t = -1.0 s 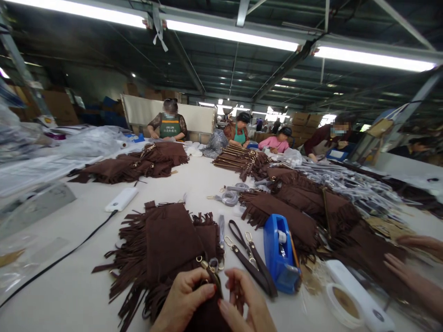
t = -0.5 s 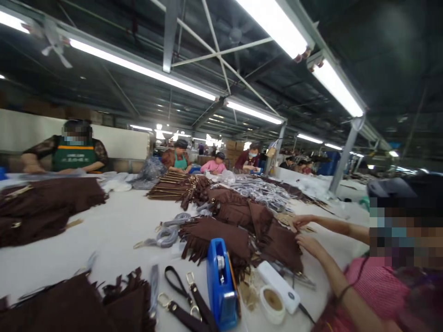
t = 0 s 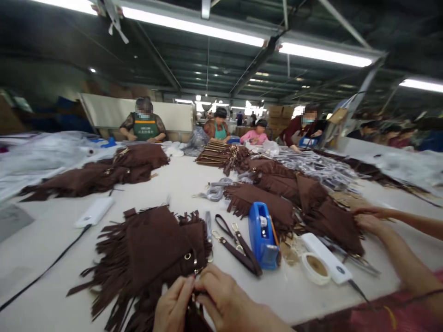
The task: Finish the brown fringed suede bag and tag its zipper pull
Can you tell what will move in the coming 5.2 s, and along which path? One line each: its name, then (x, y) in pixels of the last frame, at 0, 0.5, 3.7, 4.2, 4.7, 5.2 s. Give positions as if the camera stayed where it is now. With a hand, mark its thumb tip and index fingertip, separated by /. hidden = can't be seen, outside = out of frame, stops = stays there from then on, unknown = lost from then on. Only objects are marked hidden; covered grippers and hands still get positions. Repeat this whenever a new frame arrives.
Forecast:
brown fringed suede bag: (194, 319) outside (176, 248) stops
kraft paper hang tag with string: hidden hidden (287, 254) (309, 229) (285, 227) (249, 261)
plastic-wrapped brown wrist strap: (202, 303) (204, 319) hidden hidden hidden (172, 321)
right hand: (198, 304)/(189, 298) (205, 295)/(196, 286) (293, 260)/(291, 261) (315, 233)/(314, 240) (294, 230)/(294, 239) (254, 265)/(255, 274)

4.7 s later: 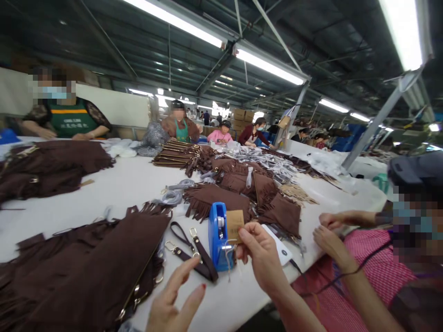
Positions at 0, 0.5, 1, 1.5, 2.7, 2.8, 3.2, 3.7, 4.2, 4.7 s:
kraft paper hang tag with string: (235, 226) (201, 269) (179, 317) (171, 326) outside outside hidden hidden hidden hidden
left hand: (201, 280)/(199, 260) (170, 315)/(167, 324) unknown
right hand: (242, 229)/(243, 237) (205, 273)/(207, 282) outside/(171, 324) outside (117, 316)/(115, 327) (117, 316)/(113, 328) (108, 328)/outside outside outside outside

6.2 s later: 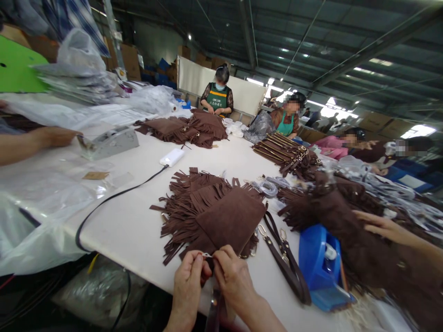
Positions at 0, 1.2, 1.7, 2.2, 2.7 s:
kraft paper hang tag with string: hidden (228, 299) (228, 298) (233, 284) (220, 293)
left hand: (202, 254)/(204, 260) (215, 261)/(214, 265) (214, 264)/(214, 267) (210, 268)/(206, 272) (214, 281)/(210, 291)
right hand: (217, 260)/(212, 264) (222, 260)/(216, 265) (227, 262)/(222, 265) (231, 290)/(228, 274) (222, 294)/(224, 293)

